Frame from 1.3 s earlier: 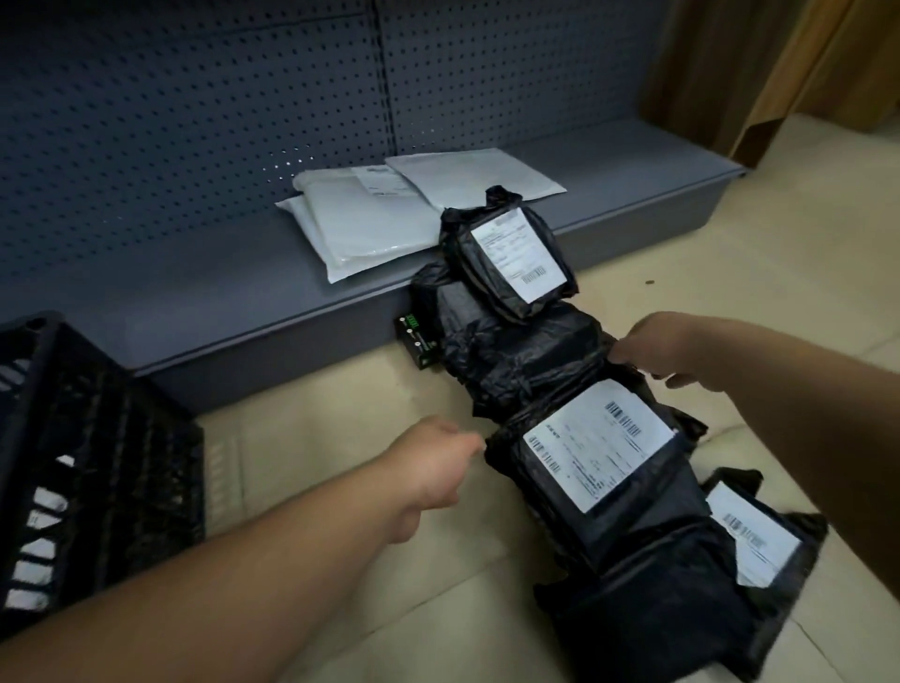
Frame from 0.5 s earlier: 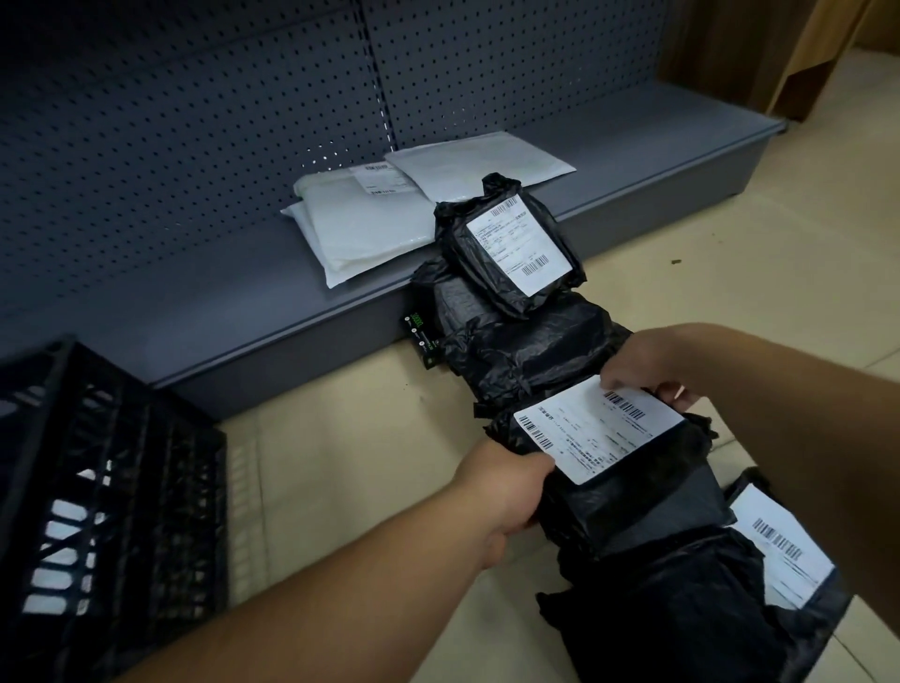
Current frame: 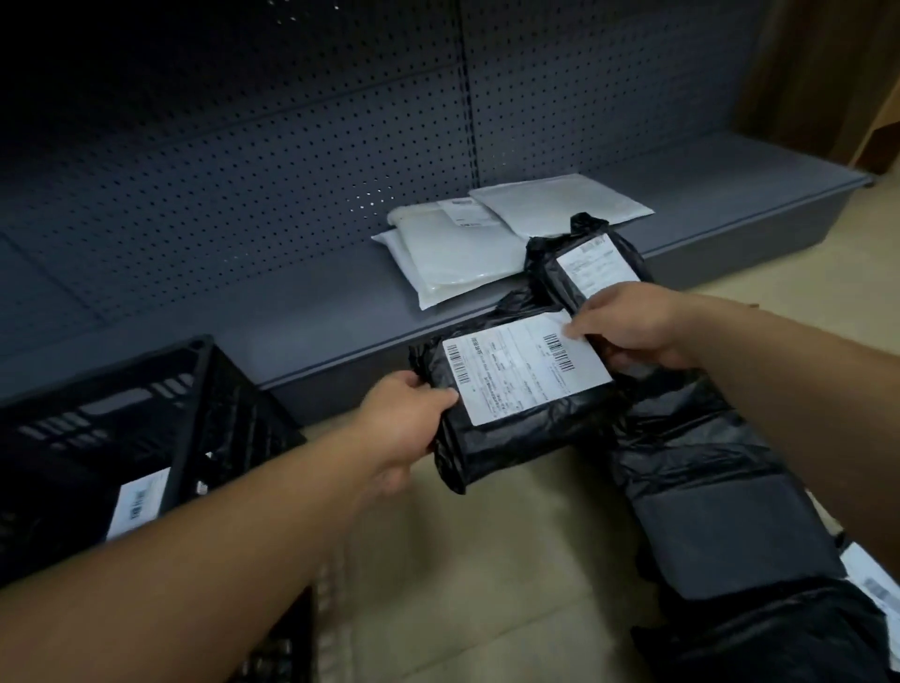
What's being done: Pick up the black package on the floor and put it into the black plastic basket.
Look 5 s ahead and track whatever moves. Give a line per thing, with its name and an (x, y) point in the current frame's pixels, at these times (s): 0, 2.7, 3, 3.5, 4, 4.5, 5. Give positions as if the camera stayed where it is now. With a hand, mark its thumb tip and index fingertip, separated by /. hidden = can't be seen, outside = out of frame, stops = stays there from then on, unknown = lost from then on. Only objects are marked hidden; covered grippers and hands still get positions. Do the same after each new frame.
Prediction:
black package with clipped-corner white label: (523, 387) outside outside stops
left hand: (452, 396)/(442, 383) outside (72, 630)/(79, 636) (129, 433)/(134, 408) (359, 488)/(365, 448) (585, 558)/(570, 528) (673, 537)/(683, 531)
right hand: (567, 330)/(571, 340) outside/(128, 680) (109, 562)/(123, 528) (170, 429)/(159, 366) (487, 452)/(477, 382) (736, 498)/(761, 516) (801, 492)/(812, 520)

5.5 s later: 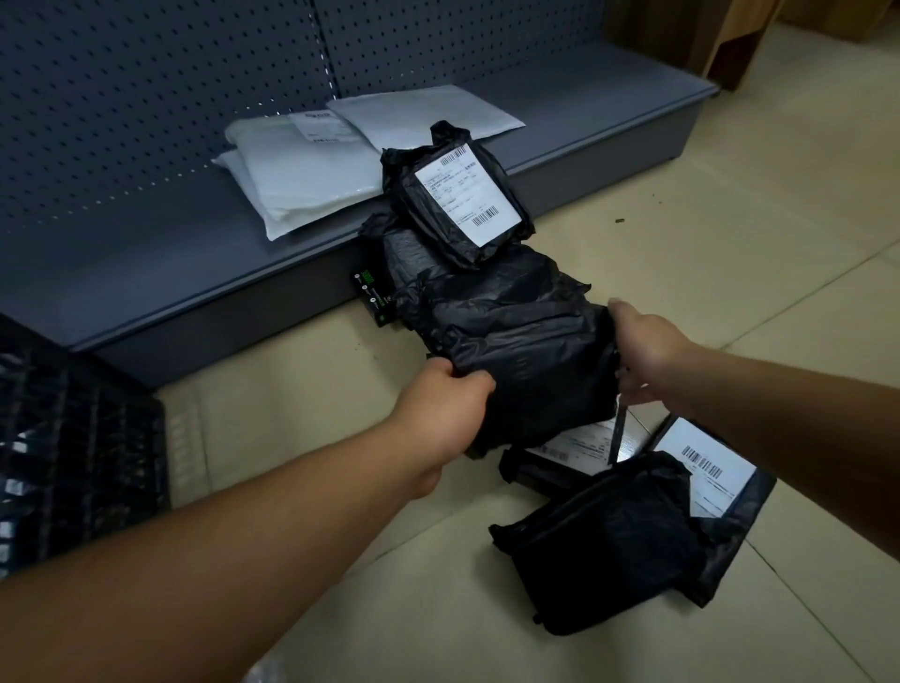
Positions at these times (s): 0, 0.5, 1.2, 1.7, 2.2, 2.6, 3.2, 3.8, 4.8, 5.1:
flat black package with white label: (532, 369) (339, 296) outside outside outside outside outside stops
left hand: (488, 375)/(483, 367) (179, 237)/(250, 268) outside outside outside outside outside outside (279, 354)/(279, 329) (430, 431)/(426, 417)
right hand: (615, 301)/(597, 347) (457, 229)/(425, 279) (71, 307)/(80, 279) outside outside outside outside outside (429, 335)/(453, 339) (560, 415)/(591, 423)

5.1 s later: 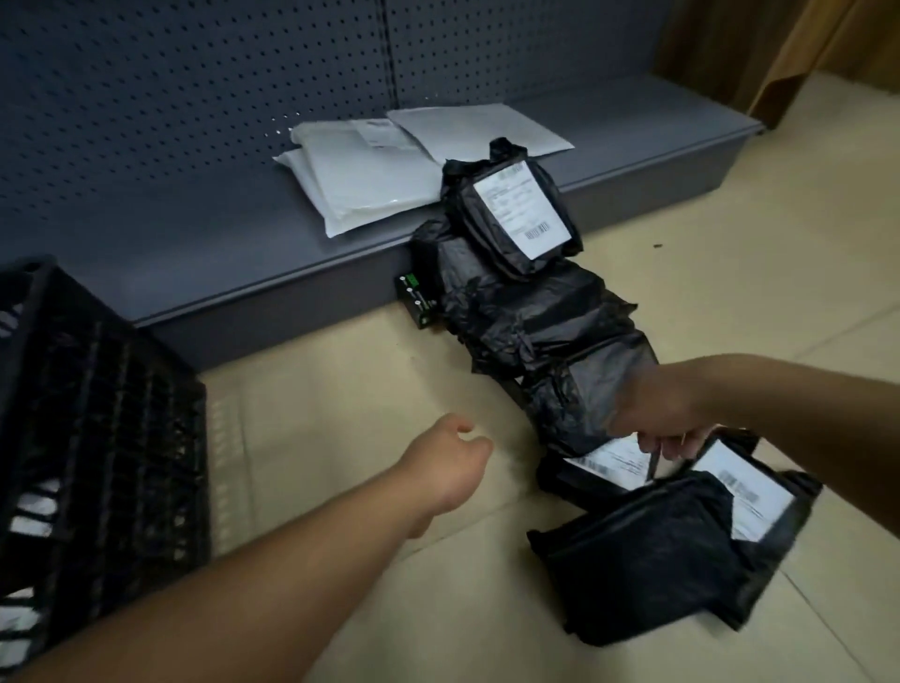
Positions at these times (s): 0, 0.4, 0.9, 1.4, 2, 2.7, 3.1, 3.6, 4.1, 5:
thick black package with white label: (636, 559) (636, 559) (638, 533) (546, 445) (312, 331) outside outside outside outside outside
left hand: (485, 434)/(477, 420) (551, 506)/(550, 527) (558, 487)/(578, 503) (472, 425)/(485, 438) (240, 333)/(238, 327) outside outside outside outside outside
right hand: (613, 429)/(642, 439) (669, 438)/(697, 447) (636, 433)/(652, 449) (566, 366)/(575, 393) (364, 292)/(373, 279) outside outside outside outside outside

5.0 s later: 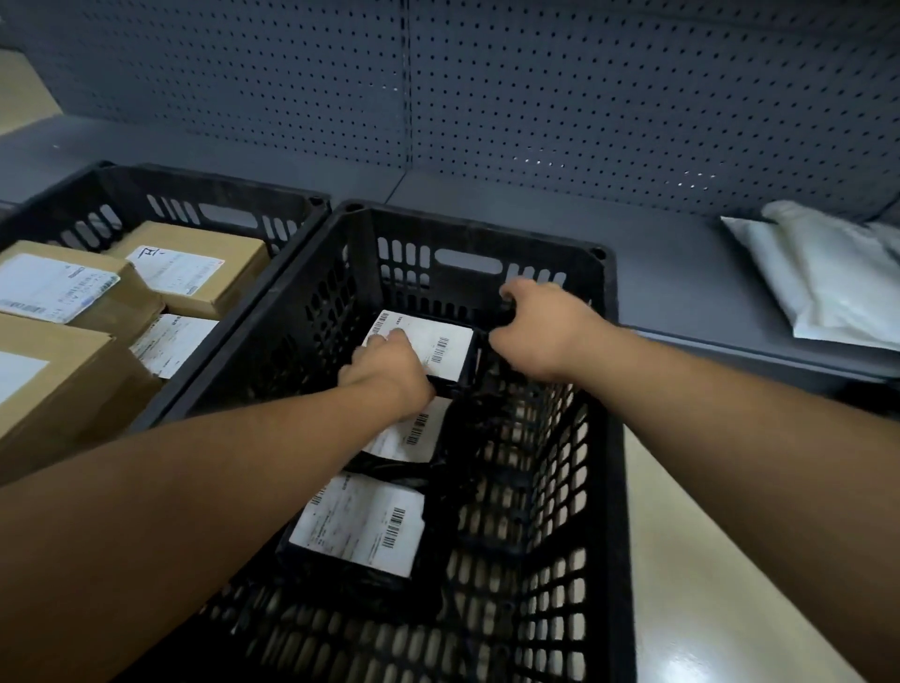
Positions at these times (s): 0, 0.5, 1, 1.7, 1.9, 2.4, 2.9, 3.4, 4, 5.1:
black package with large white label: outside outside outside outside outside outside outside outside outside (492, 319)
left hand: (427, 385)/(395, 342) (610, 324)/(594, 266) outside outside outside outside outside outside outside (445, 258)/(459, 299)
right hand: (500, 328)/(503, 281) (742, 354)/(747, 288) outside outside outside outside outside outside outside (582, 289)/(560, 318)

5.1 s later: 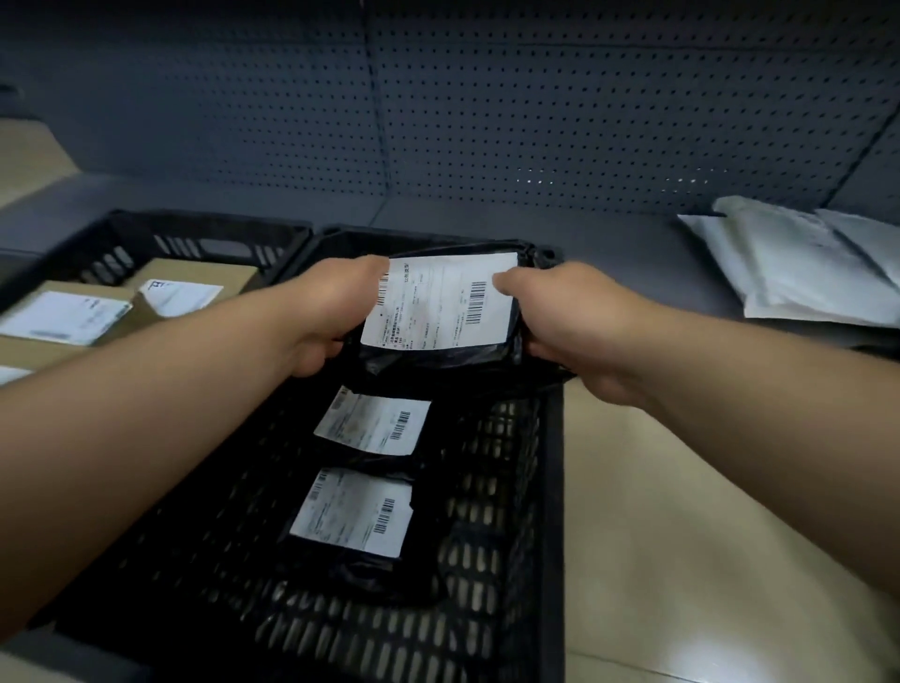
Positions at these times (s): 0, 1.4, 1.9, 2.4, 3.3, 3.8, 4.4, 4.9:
black package with large white label: (443, 314) (344, 496) stops
left hand: (394, 264)/(408, 298) (323, 458)/(325, 475) (336, 455)/(323, 456) (525, 311)/(513, 326) outside outside outside outside
right hand: (497, 278)/(492, 306) (372, 511)/(368, 519) (398, 451)/(407, 461) (612, 302)/(604, 266) outside outside outside outside

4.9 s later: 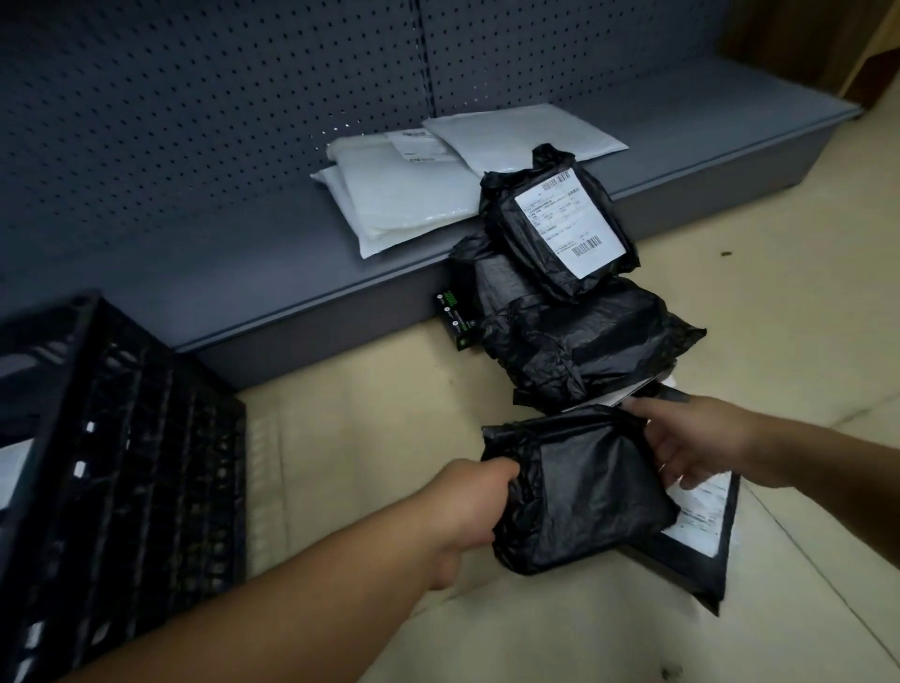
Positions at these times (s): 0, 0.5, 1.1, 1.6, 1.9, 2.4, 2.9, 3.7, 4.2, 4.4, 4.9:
crinkled black package with white label: (579, 487) (371, 445) (102, 361) outside outside outside outside outside outside stops
left hand: (519, 471)/(529, 487) (291, 407)/(315, 428) outside outside outside outside outside outside outside outside (116, 375)/(121, 368)
right hand: (622, 403)/(644, 450) (457, 371)/(452, 415) (200, 231)/(209, 293) outside/(7, 383) outside outside outside outside outside outside (247, 381)/(255, 342)

